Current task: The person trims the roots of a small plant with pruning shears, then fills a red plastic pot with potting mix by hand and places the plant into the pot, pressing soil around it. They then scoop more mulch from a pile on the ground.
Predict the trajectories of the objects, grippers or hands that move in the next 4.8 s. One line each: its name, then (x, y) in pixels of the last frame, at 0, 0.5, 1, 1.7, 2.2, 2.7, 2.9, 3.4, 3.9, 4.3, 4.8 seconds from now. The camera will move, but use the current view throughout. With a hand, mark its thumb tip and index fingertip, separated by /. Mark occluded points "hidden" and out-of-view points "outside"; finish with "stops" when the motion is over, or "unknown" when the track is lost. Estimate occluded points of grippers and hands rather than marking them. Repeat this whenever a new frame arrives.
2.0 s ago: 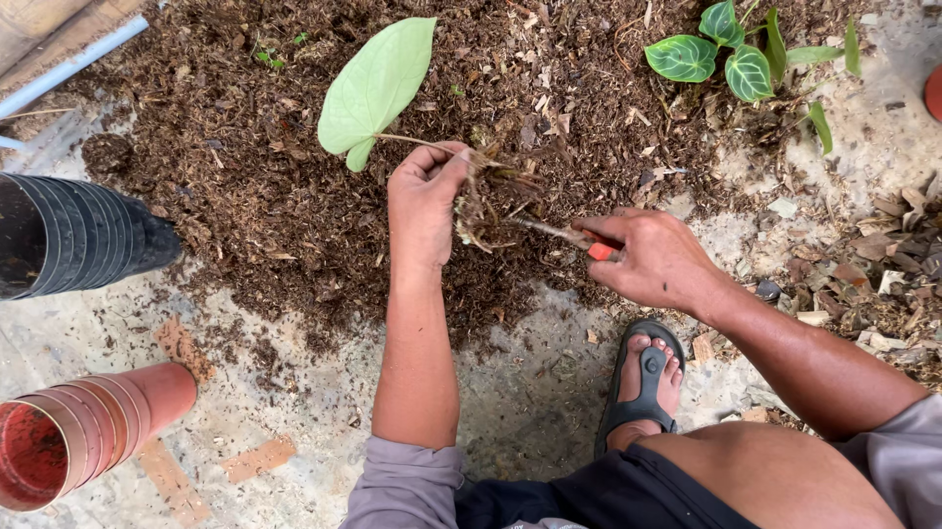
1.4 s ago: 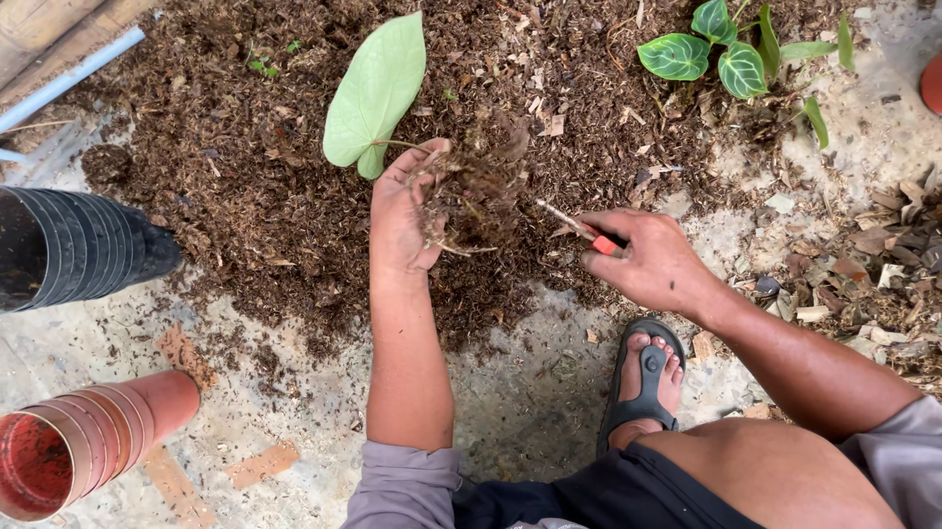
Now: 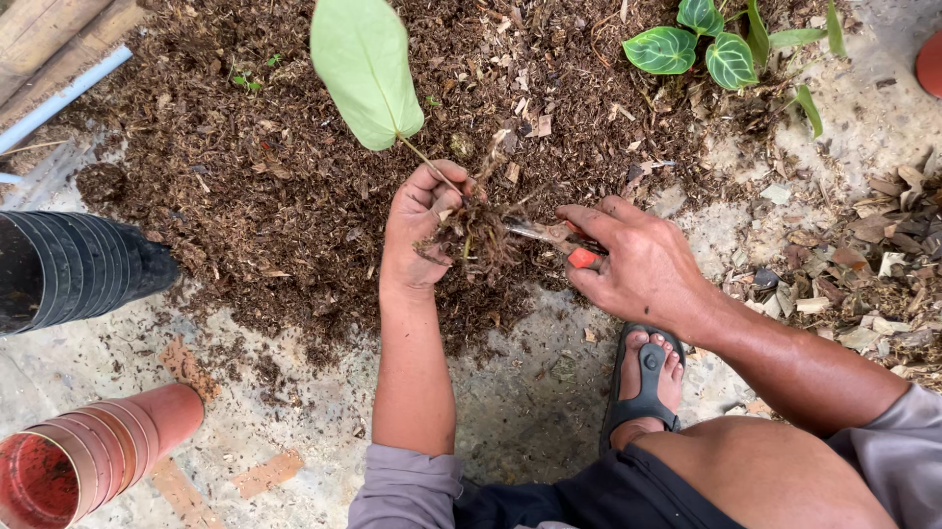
plant with one large pale-backed leaf: (409, 144) (389, 156) (390, 141) (387, 148) (391, 149) (396, 150) (396, 157) (389, 154) (406, 156) (405, 159) (414, 161)
red-handled pruning shears: (565, 241) (568, 244) (581, 237) (594, 227) (590, 237) (586, 230) (583, 235) (603, 218) (614, 204) stops
left hand: (455, 195)/(456, 175) (469, 214)/(462, 196) (459, 195)/(458, 178) (426, 175)/(430, 154) (437, 174)/(437, 157) (450, 174)/(449, 158) (436, 173)/(437, 156) (454, 171)/(450, 156) (493, 173)/(485, 160) stops
right hand: (583, 262)/(569, 205) (583, 268)/(564, 212) (586, 254)/(575, 209) (598, 255)/(591, 209) (594, 263)/(583, 218) (585, 256)/(582, 221) (585, 262)/(580, 223) (607, 239)/(606, 195) (606, 226)/(617, 186) (603, 228)/(613, 190) (601, 221)/(608, 204)

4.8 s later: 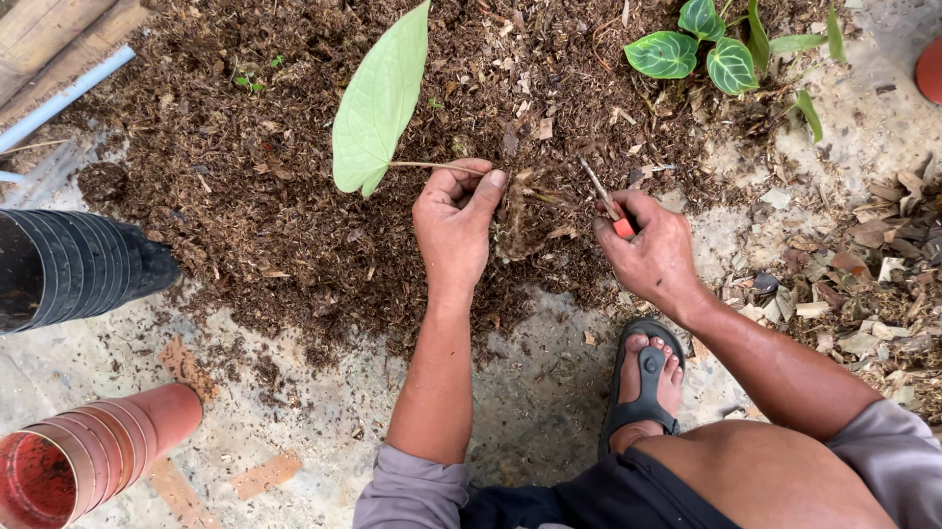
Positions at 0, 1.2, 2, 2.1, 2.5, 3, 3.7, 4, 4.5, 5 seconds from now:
plant with one large pale-backed leaf: (415, 163) (416, 180) (411, 175) (406, 166) (371, 150) (370, 152) (388, 150) (387, 150) (452, 153) (541, 146)
red-handled pruning shears: (612, 207) (592, 217) (624, 205) (631, 204) (627, 204) (583, 240) (588, 233) (608, 227) (654, 260) (674, 269)
left hand: (497, 175)/(490, 167) (483, 178)/(478, 174) (475, 169)/(468, 163) (465, 167)/(460, 157) (407, 161)/(408, 135) (376, 160)/(393, 133) (404, 163)/(420, 140) (402, 155)/(405, 128) (533, 159)/(536, 144) (573, 181)/(560, 173)
right hand: (602, 224)/(609, 207) (588, 230)/(598, 204) (614, 215)/(629, 188) (617, 217)/(632, 185) (609, 219)/(624, 181) (582, 262)/(577, 219) (578, 257)/(572, 231) (593, 252)/(597, 219) (643, 251)/(673, 208) (589, 231)/(579, 201)

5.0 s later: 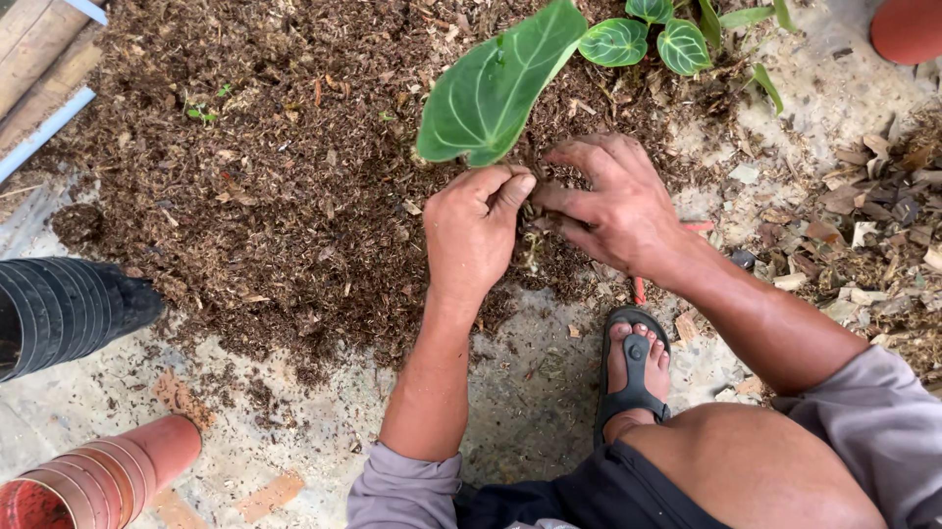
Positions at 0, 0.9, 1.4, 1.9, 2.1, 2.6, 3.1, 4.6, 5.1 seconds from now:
plant with one large pale-backed leaf: (497, 147) (481, 138) (490, 135) (523, 164) (522, 163) (509, 154) (510, 160) (704, 117) (775, 74)
left hand: (531, 179)/(519, 172) (516, 178)/(499, 182) (526, 181)/(511, 185) (555, 195)/(539, 199) (555, 196)/(542, 195) (551, 193)/(538, 191) (550, 196)/(541, 194) (545, 203)/(527, 161) (526, 200)/(519, 172)
right hand: (557, 226)/(542, 198) (568, 251)/(570, 238) (554, 223)/(559, 193) (551, 216)/(558, 205) (555, 212)/(563, 202) (565, 204)/(572, 200) (566, 215)/(570, 202) (657, 193)/(653, 184) (774, 78)/(791, 72)

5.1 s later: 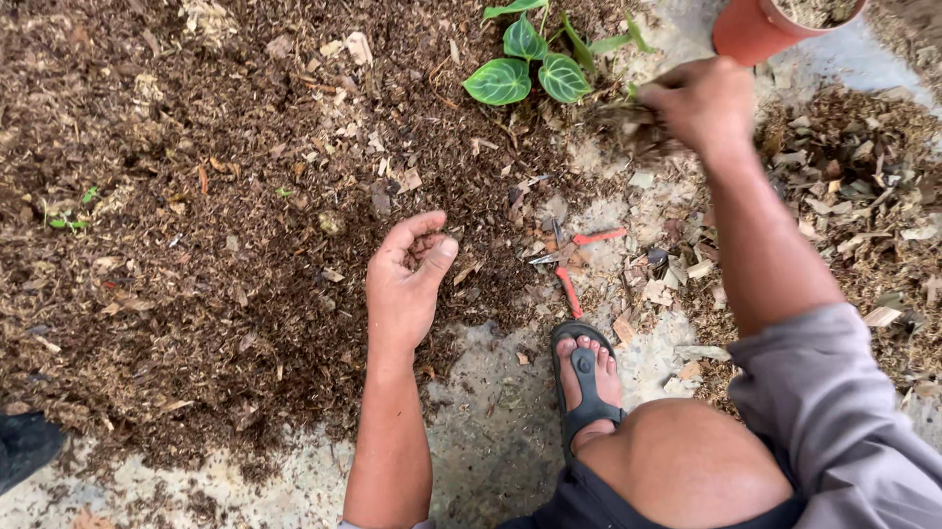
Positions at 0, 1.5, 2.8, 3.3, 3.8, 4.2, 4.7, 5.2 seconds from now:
plant with one large pale-backed leaf: (648, 88) (600, 5) stops
red plastic pot: (777, 21) (488, 125) outside (66, 405) (234, 221) (283, 219) (252, 237) (184, 311)
small plant with bright green heart-shaped leaf: hidden (518, 81) outside (68, 285) (298, 121) (356, 173) (363, 169) (195, 39)
left hand: (454, 242)/(441, 215) (395, 233)/(386, 175) outside/(40, 456) (76, 455)/(50, 401) (110, 461)/(24, 413) (188, 378)/(171, 297) (272, 288)/(104, 327) (135, 344)/(148, 330)
right hand: (648, 90)/(660, 82) (588, 125)/(556, 134) (115, 206)/(51, 144) (182, 199)/(156, 145) (294, 168)/(215, 180) (332, 195)/(254, 206) (354, 178)/(284, 169) (224, 78)/outside

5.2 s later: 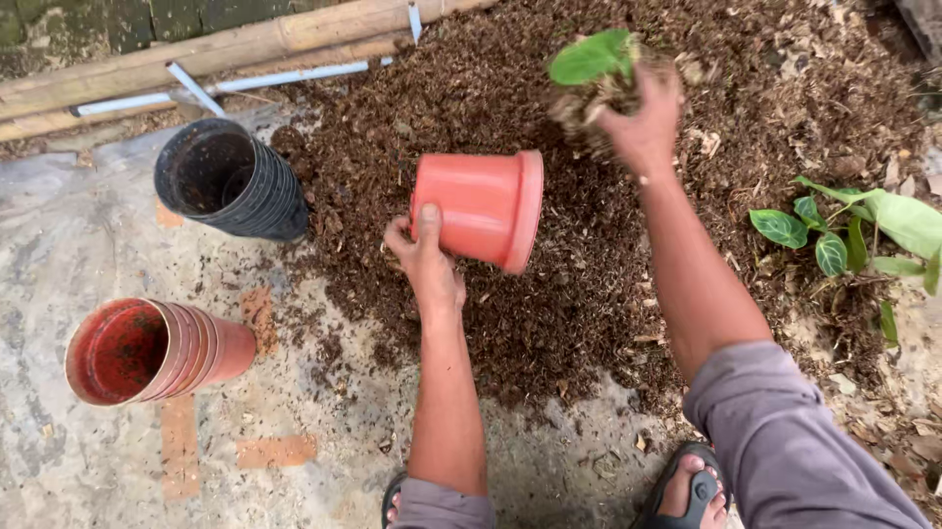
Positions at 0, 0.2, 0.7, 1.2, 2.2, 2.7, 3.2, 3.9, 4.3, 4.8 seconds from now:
red plastic pot: (477, 209) (486, 214) (479, 207) (442, 216) (423, 215) (486, 178) (336, 291) (317, 273) (338, 299) (117, 289)
small plant with bright green heart-shaped leaf: (601, 76) (591, 72) (610, 181) (590, 224) (569, 121) (603, 119) (603, 119) (603, 119) (603, 119) hidden
left hand: (423, 207)/(412, 208) (409, 223)/(441, 206) (398, 227)/(440, 183) (369, 248)/(395, 199) (356, 258)/(383, 206) (384, 198)/(360, 196) (199, 169)/(189, 175) (206, 221)/(247, 234) (216, 222)/(235, 231) outside
right hand: (597, 105)/(646, 58) (592, 107)/(646, 57) (554, 248)/(586, 219) (568, 203)/(637, 152) (541, 146)/(546, 90) (548, 175)/(537, 155) (383, 268)/(366, 272) (358, 255)/(338, 260) (373, 275)/(366, 282) (198, 310)/(173, 310)

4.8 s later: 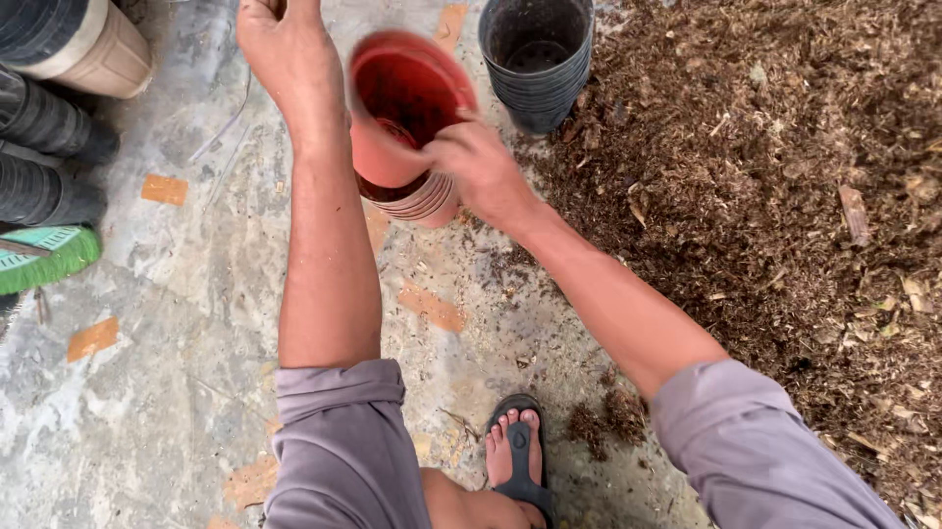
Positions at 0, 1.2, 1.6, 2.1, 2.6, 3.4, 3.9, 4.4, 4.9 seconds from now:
red plastic pot: (408, 110) (376, 160) stops
small plant with bright green heart-shaped leaf: hidden outside (890, 152) (837, 189) (846, 190) (863, 195) (861, 217) (809, 213) (797, 218)
left hand: outside/(306, 3) (860, 175)/(879, 96) (820, 192)/(824, 161) (789, 201)/(786, 173) (776, 202)/(784, 189) (770, 203)/(780, 200) (788, 235)/(807, 203) (757, 243)/(763, 224) (749, 242)/(761, 227)
right hand: (443, 162)/(428, 152) (844, 198)/(898, 173) (814, 199)/(864, 175) (803, 202)/(819, 183) (803, 207)/(806, 197) (772, 219)/(809, 212) (798, 239)/(804, 223) (802, 239)/(808, 232) (768, 252)/(776, 237)

